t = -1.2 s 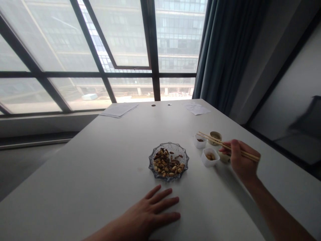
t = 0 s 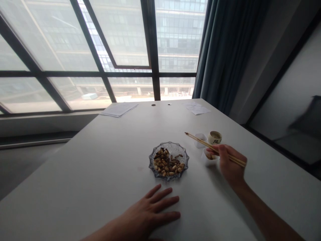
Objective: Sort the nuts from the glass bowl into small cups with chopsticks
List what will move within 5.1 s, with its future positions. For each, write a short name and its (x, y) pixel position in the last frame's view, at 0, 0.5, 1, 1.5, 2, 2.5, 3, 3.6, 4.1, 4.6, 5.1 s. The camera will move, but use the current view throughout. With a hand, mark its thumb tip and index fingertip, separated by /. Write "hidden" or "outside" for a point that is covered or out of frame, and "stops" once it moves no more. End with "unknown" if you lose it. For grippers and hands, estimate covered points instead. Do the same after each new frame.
pair of wooden chopsticks: (216, 149) (230, 147) (206, 159) (200, 162) (211, 155) (230, 146) (211, 158) (198, 168) (216, 157) (227, 148) (196, 162)
right hand: (218, 145)/(212, 147) (235, 139)/(225, 144) (208, 153)/(202, 159) (200, 156)/(195, 163) (213, 149)/(207, 153) (233, 138)/(226, 144) (212, 152)/(206, 159) (195, 165)/(196, 176) (217, 154)/(210, 157) (228, 144)/(222, 146) (197, 158)/(193, 163)

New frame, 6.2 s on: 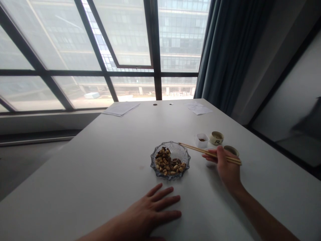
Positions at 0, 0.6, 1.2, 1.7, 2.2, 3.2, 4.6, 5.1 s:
pair of wooden chopsticks: (211, 154) (236, 143) (201, 159) (198, 164) (221, 149) (202, 160) (258, 148) (217, 154)
right hand: (218, 145)/(210, 152) (248, 134)/(237, 141) (206, 152)/(201, 158) (200, 156)/(195, 163) (227, 141)/(219, 147) (206, 154)/(200, 159) (261, 133)/(255, 143) (220, 147)/(213, 152)

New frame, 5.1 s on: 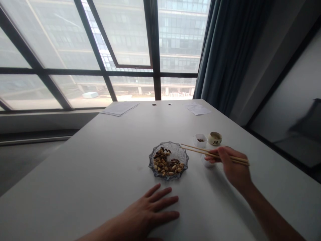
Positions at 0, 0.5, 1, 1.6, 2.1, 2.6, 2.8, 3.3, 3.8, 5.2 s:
pair of wooden chopsticks: (215, 155) (193, 161) (197, 163) (212, 155) (257, 147) (207, 160) (200, 161) (198, 162) (202, 160) (205, 159)
right hand: (218, 147)/(211, 152) (191, 158)/(187, 162) (195, 158)/(193, 163) (215, 147)/(209, 153) (259, 135)/(253, 142) (206, 155)/(201, 159) (200, 156)/(196, 161) (200, 155)/(196, 164) (209, 151)/(201, 160) (208, 153)/(202, 157)

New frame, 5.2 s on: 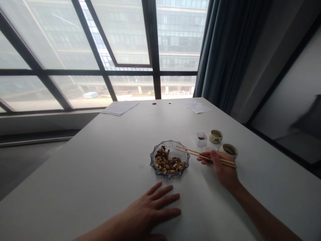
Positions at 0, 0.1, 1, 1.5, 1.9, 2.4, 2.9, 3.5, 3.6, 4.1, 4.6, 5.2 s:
pair of wooden chopsticks: (206, 157) (207, 158) (201, 161) (212, 152) (234, 142) (233, 143) (204, 158) (200, 162) (200, 162) (202, 161) (232, 145) (235, 144)
right hand: (209, 151)/(203, 155) (210, 151)/(203, 156) (206, 153)/(200, 159) (221, 142)/(212, 150) (247, 135)/(235, 141) (244, 136)/(233, 141) (210, 149)/(204, 156) (203, 154)/(200, 162) (204, 153)/(201, 162) (206, 153)/(202, 160) (243, 137)/(230, 145) (246, 136)/(235, 143)

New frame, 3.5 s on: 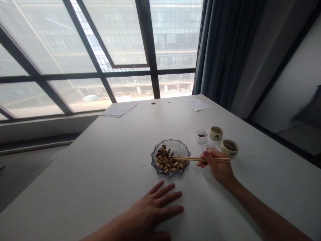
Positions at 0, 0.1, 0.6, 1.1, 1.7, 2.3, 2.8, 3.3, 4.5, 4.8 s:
pair of wooden chopsticks: (201, 159) (201, 159) (202, 158) (232, 141) (236, 139) (202, 157) (194, 163) (195, 162) (216, 145) (236, 137)
right hand: (203, 151)/(201, 159) (204, 150)/(202, 159) (207, 149)/(203, 157) (243, 132)/(231, 140) (247, 131)/(235, 139) (207, 151)/(200, 157) (196, 159)/(192, 164) (197, 157)/(192, 162) (222, 137)/(216, 143) (243, 128)/(238, 134)

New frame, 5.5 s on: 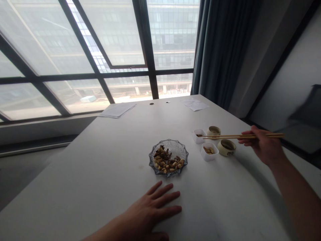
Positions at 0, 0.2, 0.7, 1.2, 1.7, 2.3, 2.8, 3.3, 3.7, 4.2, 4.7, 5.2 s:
pair of wooden chopsticks: (242, 137) (231, 139) (200, 154) (197, 155) (195, 158) (227, 140) (227, 140) (205, 153) (195, 159) (196, 158) (227, 139) (227, 139)
right hand: (249, 126)/(243, 134) (238, 129)/(231, 136) (201, 148)/(198, 153) (199, 149)/(195, 155) (201, 149)/(194, 159) (240, 132)/(225, 140) (238, 131)/(226, 138) (209, 144)/(203, 151) (197, 153)/(192, 159) (199, 152)/(195, 157) (236, 131)/(225, 137) (235, 131)/(226, 137)

